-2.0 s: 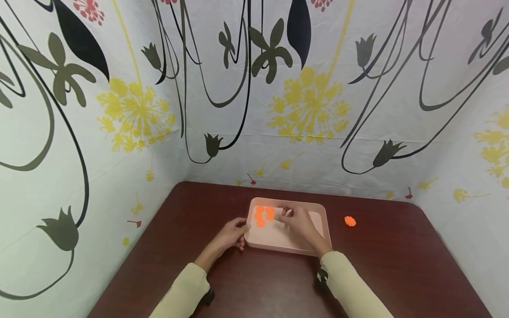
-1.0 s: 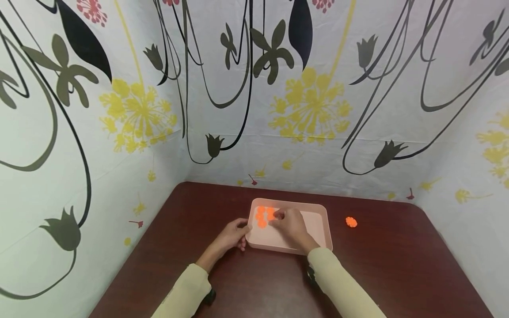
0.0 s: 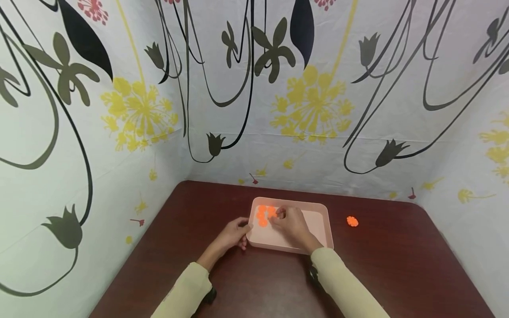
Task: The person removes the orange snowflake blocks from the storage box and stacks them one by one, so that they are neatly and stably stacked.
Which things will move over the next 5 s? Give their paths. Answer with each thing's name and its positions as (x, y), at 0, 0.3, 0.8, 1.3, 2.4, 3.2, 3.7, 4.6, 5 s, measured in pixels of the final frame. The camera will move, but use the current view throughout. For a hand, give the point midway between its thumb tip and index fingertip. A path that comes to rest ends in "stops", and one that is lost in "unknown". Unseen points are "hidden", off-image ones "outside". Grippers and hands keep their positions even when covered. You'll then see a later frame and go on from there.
orange snowflake block: (272, 214) (277, 211) (300, 203) (331, 208) (351, 220) stops
right hand: (279, 218) (282, 214) (308, 207) (339, 212) (361, 222) (350, 211) (321, 209) (277, 221) (270, 222)

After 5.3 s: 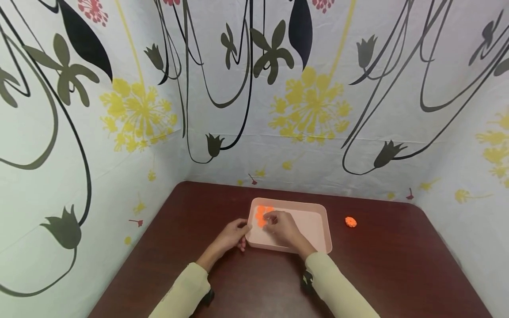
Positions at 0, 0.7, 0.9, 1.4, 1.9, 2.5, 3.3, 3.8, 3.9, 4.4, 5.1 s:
orange snowflake block: (261, 223) (263, 224) (262, 224) (263, 224) (267, 220) (301, 209) (347, 215) (351, 219) stops
right hand: (269, 223) (269, 224) (269, 225) (269, 226) (274, 222) (308, 212) (355, 218) (360, 223) (359, 223) (359, 224) (352, 214)

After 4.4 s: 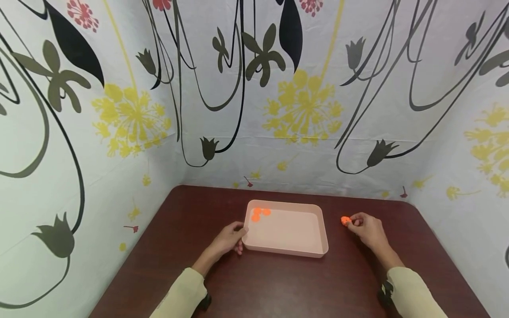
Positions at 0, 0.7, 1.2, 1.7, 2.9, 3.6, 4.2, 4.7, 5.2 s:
right hand: (354, 223) (347, 213) (317, 210) (290, 213) (273, 214) stops

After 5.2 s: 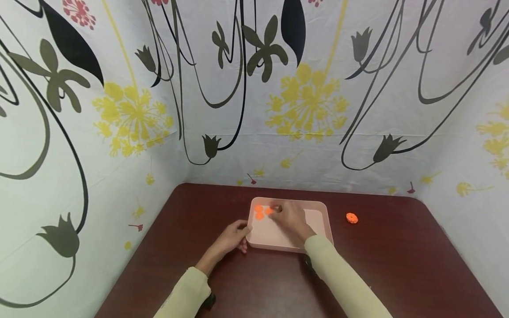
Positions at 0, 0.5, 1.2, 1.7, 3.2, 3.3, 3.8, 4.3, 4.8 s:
orange snowflake block: (269, 211) (270, 211) (274, 209) (295, 205) (352, 217) stops
right hand: (274, 211) (273, 212) (279, 210) (301, 206) (360, 218) (360, 218) (354, 213) (327, 204) (299, 208)

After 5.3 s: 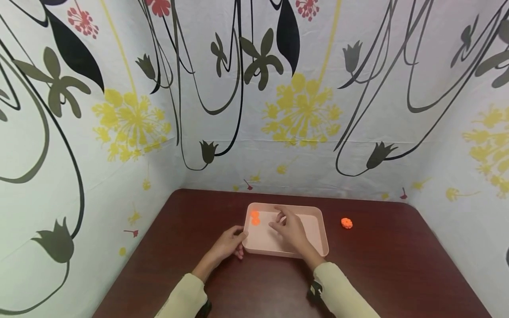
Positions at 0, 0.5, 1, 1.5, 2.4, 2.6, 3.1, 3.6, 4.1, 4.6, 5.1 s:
orange snowflake block: (255, 221) (255, 221) (256, 221) (256, 219) (256, 218) (256, 218) (265, 217) (299, 211) (335, 213) (347, 220) (347, 221)
right hand: (276, 215) (264, 220) (261, 223) (261, 222) (262, 224) (262, 223) (270, 219) (304, 212) (341, 216) (353, 223) (354, 224)

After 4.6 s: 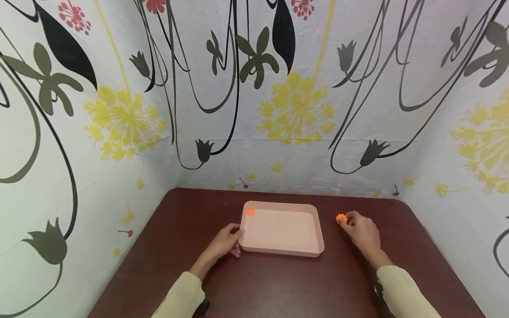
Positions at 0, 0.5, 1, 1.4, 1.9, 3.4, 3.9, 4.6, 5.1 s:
orange snowflake block: (251, 211) (251, 211) (251, 211) (251, 211) (251, 211) (251, 212) (250, 211) (251, 211) (262, 208)
right hand: (348, 220) (348, 220) (344, 212) (319, 204) (289, 206) (256, 214) (256, 216) (258, 217) (268, 210)

